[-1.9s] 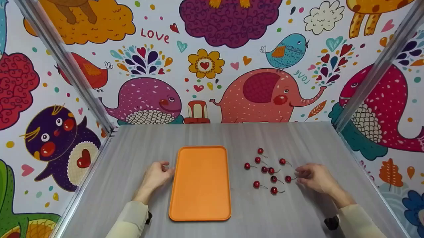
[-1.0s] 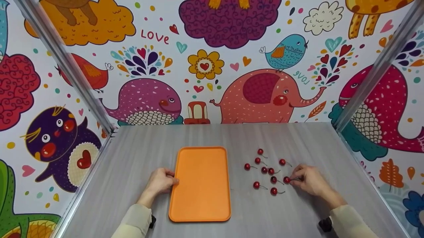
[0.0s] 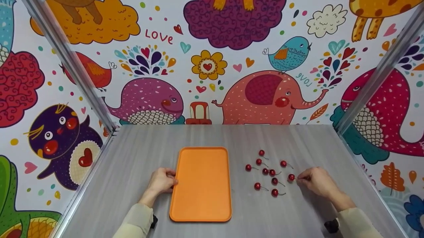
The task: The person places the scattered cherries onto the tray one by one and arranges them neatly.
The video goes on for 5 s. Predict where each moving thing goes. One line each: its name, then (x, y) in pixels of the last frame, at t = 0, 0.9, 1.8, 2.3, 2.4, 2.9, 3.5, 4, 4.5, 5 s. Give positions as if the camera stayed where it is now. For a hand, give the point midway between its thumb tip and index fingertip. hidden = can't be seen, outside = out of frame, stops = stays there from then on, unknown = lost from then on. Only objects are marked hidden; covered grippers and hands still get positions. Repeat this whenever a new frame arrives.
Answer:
red cherry with stem: (291, 177) (274, 171) (249, 164) (238, 162) (235, 161) (227, 159) (212, 157) (201, 157) (194, 157) (188, 157)
right hand: (297, 184) (279, 176) (255, 170) (243, 167) (241, 166) (233, 164) (218, 162) (206, 162) (200, 161) (194, 160)

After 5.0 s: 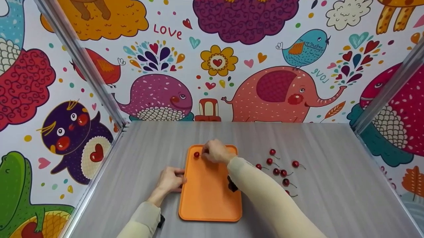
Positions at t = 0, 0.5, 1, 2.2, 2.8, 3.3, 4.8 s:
right hand: (202, 158) (201, 158) (200, 158) (203, 154) (215, 152) (226, 151) (274, 160)

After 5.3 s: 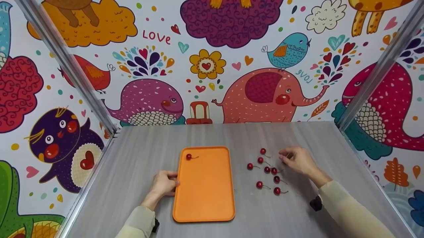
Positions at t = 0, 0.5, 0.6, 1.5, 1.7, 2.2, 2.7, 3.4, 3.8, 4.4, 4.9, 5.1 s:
red cherry with stem: (285, 161) (285, 161) (285, 161) (286, 161) (285, 161) (285, 160) (282, 158) (275, 156) (268, 156) (257, 155) (248, 155) (244, 154)
right hand: (279, 159) (290, 163) (291, 164) (288, 165) (288, 165) (287, 163) (287, 162) (281, 160) (274, 161) (263, 159) (254, 158) (250, 158)

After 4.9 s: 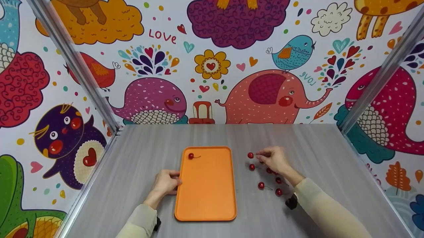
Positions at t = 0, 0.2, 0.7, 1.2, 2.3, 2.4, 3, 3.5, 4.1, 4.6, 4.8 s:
red cherry with stem: (250, 155) (246, 155) (238, 154) (228, 153) (214, 155) (213, 155) (207, 155) stops
right hand: (256, 159) (252, 159) (243, 158) (233, 157) (219, 157) (217, 157) (212, 156) stops

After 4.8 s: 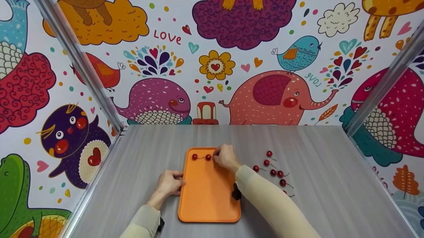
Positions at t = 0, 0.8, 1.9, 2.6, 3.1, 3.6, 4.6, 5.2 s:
right hand: (213, 159) (217, 157) (238, 160) (260, 164) (273, 167) (285, 174) (283, 179) (280, 179)

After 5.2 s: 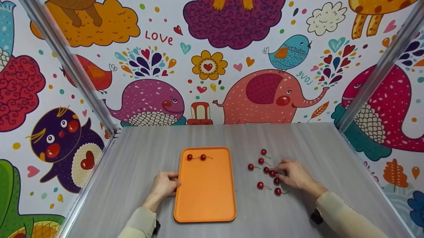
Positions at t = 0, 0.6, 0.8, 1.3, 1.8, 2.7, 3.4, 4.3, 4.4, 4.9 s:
dark red cherry with stem: (277, 181) (277, 181) (277, 181) (277, 181) (277, 181) (277, 180) (279, 179) (279, 168) (277, 166) (266, 154)
right hand: (275, 176) (279, 176) (281, 177) (282, 177) (283, 176) (283, 183) (281, 183) (280, 172) (279, 171) (269, 163)

